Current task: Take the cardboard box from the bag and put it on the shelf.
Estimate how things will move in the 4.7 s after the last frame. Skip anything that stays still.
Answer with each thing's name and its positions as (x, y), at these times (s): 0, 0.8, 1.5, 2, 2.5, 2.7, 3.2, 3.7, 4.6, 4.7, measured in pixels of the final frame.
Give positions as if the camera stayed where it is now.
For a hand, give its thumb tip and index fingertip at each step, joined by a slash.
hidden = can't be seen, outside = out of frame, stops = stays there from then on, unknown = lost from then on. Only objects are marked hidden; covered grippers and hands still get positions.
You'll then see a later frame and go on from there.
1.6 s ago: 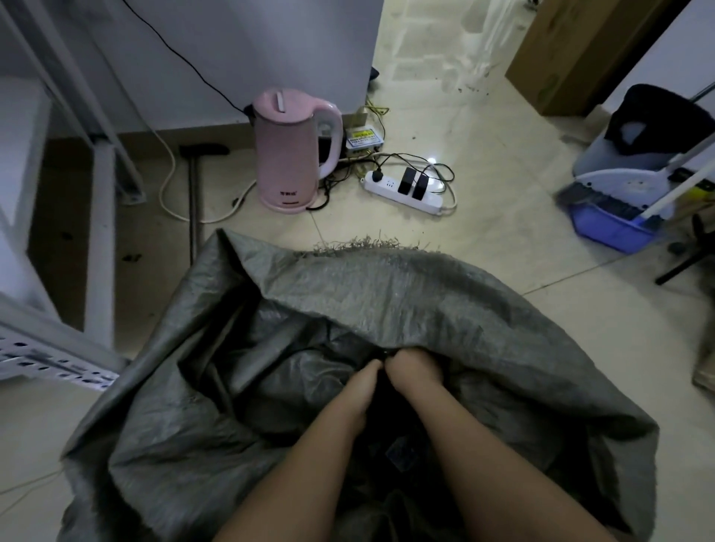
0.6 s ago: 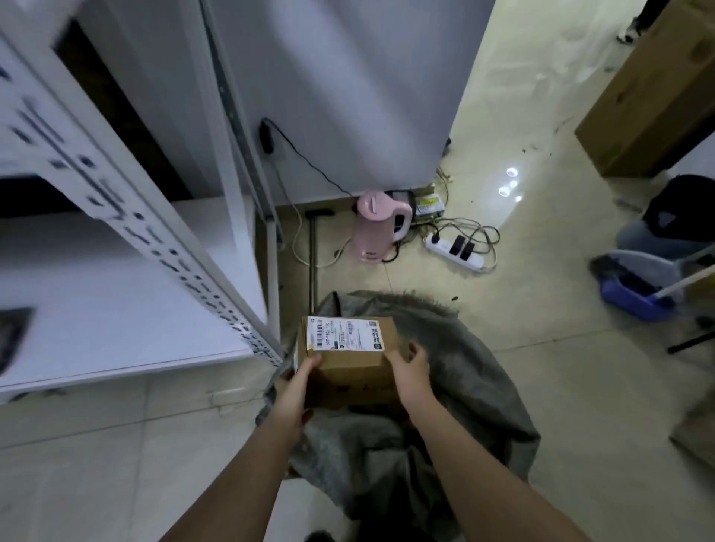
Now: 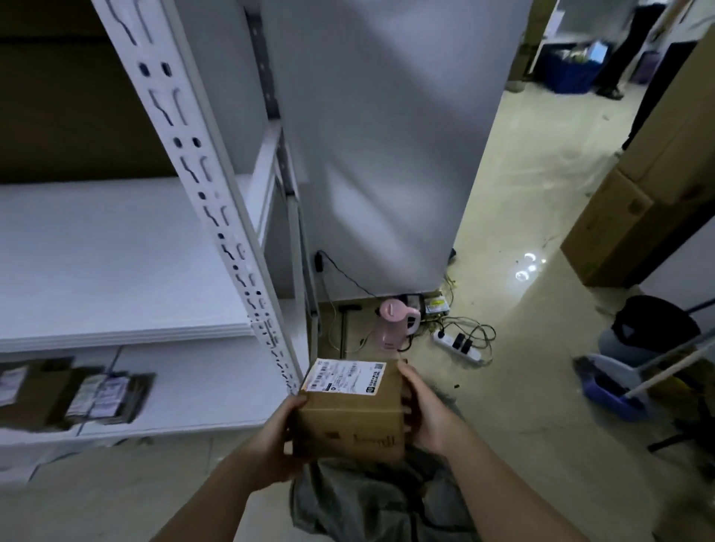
flat brown cardboard box with shipping label: (350, 408) (269, 415) outside outside outside outside outside outside outside outside
left hand: (309, 397)/(314, 422) (194, 397)/(225, 443) outside outside outside outside outside outside outside outside
right hand: (389, 363)/(374, 384) (300, 349)/(286, 378) outside outside outside outside outside outside outside outside

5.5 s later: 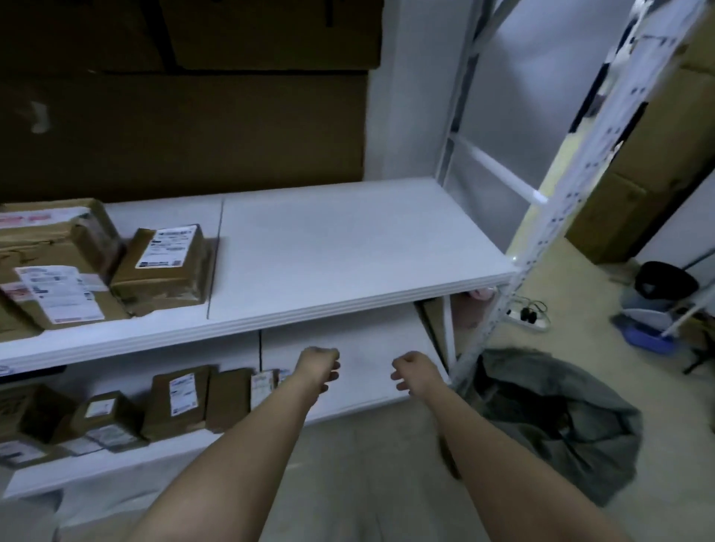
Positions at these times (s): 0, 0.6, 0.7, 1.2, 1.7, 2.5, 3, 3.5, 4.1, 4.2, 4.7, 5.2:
cardboard box with 4005 sticker: hidden hidden hidden hidden hidden hidden (570, 418) (529, 395) (591, 347) (603, 340) (594, 335) (525, 335)
gray-green woven sack: (547, 419) (547, 419) (547, 419) (547, 419) (547, 419) (545, 409) (551, 410) (570, 403) (664, 357) stops
left hand: (335, 356)/(337, 360) (511, 357)/(509, 365) (523, 350)/(522, 358) (570, 331)/(565, 340) (590, 366)/(598, 365) (565, 413)/(544, 414) (570, 407)/(562, 421) (534, 383)/(510, 396) (612, 371)/(569, 327) (623, 366)/(579, 318) (615, 342)/(565, 293) (530, 363)/(523, 373)
right hand: (394, 362)/(395, 367) (553, 390)/(550, 398) (562, 377)/(558, 384) (602, 360)/(602, 365) (623, 391)/(622, 393) (572, 413)/(569, 399) (586, 408)/(578, 399) (555, 392)/(552, 386) (607, 331)/(593, 346) (617, 319)/(600, 338) (622, 318)/(596, 330) (562, 343)/(528, 346)

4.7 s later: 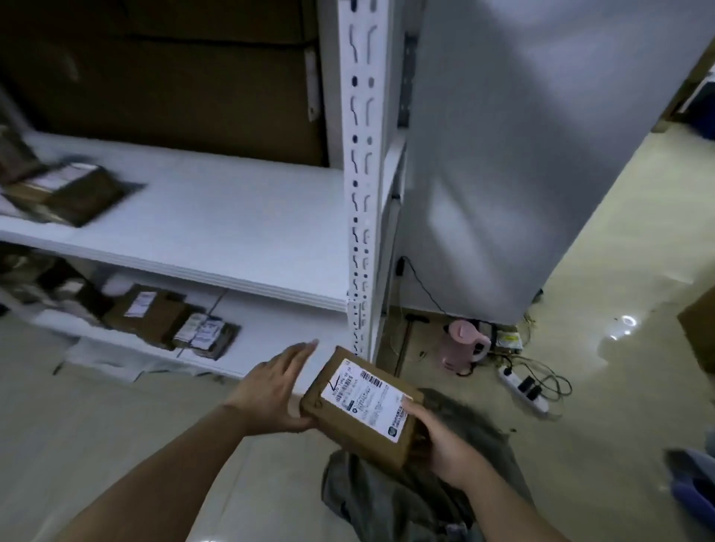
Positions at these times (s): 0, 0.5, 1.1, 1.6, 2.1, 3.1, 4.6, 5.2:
cardboard box with 4005 sticker: (362, 407) (190, 359) outside outside (34, 186) (29, 178) (28, 191) hidden
left hand: (324, 419)/(314, 335) (155, 376)/(175, 388) outside (20, 250)/(13, 233) (52, 229)/(55, 217) (53, 224)/(62, 219) (131, 324)/(129, 331) (271, 419)/(271, 424)
right hand: (395, 404)/(392, 407) (229, 379)/(245, 373) (8, 308)/(51, 301) (42, 254)/(84, 236) (87, 236)/(120, 213) (90, 230)/(128, 208) (176, 351)/(165, 354) (303, 463)/(307, 467)

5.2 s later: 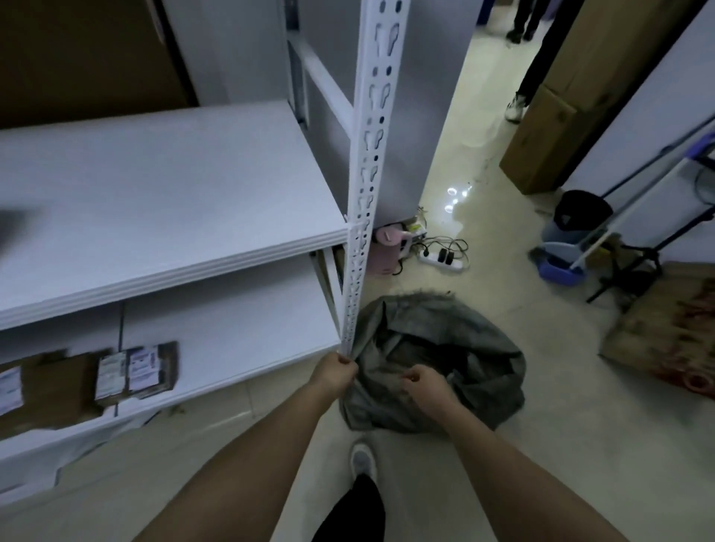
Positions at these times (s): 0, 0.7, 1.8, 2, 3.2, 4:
small cardboard box marked 6-3: hidden hidden (441, 381) (432, 361) (413, 356) (311, 413)
left hand: (353, 364)/(355, 369) (441, 349)/(427, 347) (438, 395)/(430, 396) (437, 386)/(430, 388) (411, 348)/(419, 359) (298, 419)/(306, 432)
right hand: (398, 379)/(400, 382) (479, 366)/(479, 369) (442, 376)/(444, 359) (433, 369)/(435, 347) (421, 336)/(418, 341) (315, 405)/(322, 419)

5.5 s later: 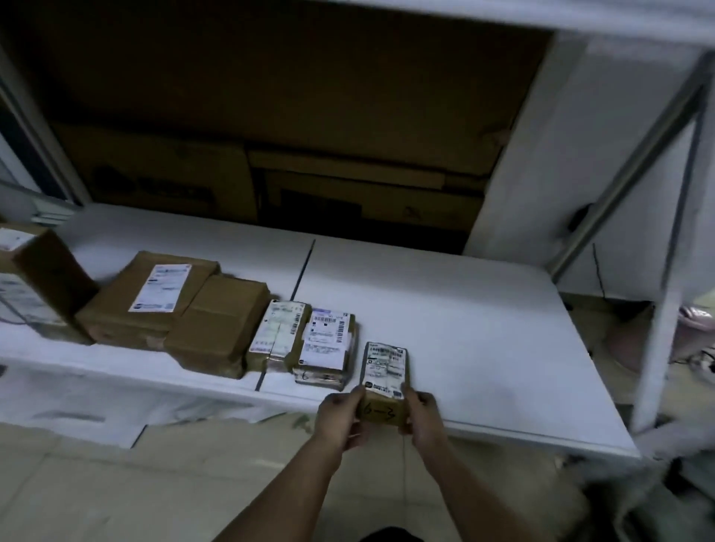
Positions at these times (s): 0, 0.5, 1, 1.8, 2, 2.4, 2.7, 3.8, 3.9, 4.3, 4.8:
small cardboard box marked 6-3: (383, 382) (376, 368) (377, 354) (369, 351) stops
left hand: (364, 385)/(363, 401) (356, 402)/(349, 391) (359, 404)/(355, 396) (496, 501)/(502, 507) (560, 522)/(567, 530) outside outside outside outside outside outside
right hand: (400, 386)/(401, 402) (390, 380)/(390, 389) (391, 374)/(389, 381) (590, 537)/outside outside outside outside outside outside outside outside

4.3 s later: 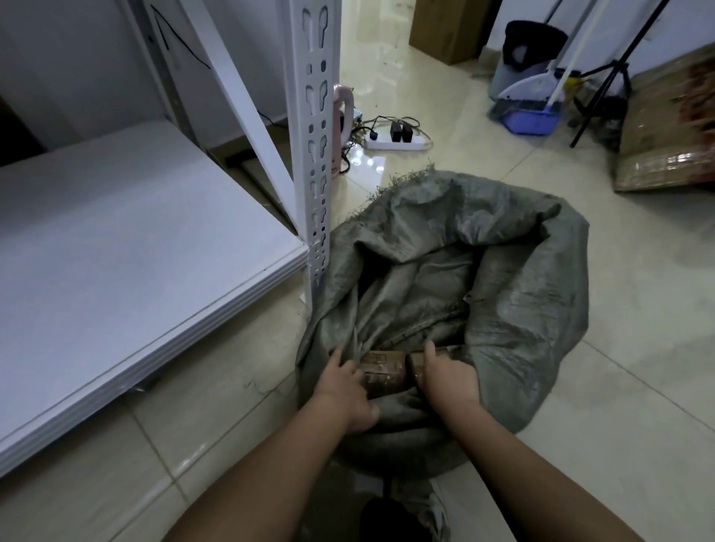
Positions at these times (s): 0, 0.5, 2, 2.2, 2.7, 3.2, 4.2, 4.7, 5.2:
small cardboard box with black print: (383, 372) (362, 360) outside outside hidden hidden hidden hidden hidden
gray-green woven sack: (447, 313) (451, 308) (443, 277) (443, 277) (443, 277) (443, 277) (443, 277) hidden hidden
left hand: (378, 396)/(356, 377) (364, 393)/(348, 367) (24, 415)/outside outside outside outside unknown
right hand: (424, 361)/(425, 338) (377, 377)/(377, 329) (27, 263)/(34, 309) outside outside outside unknown

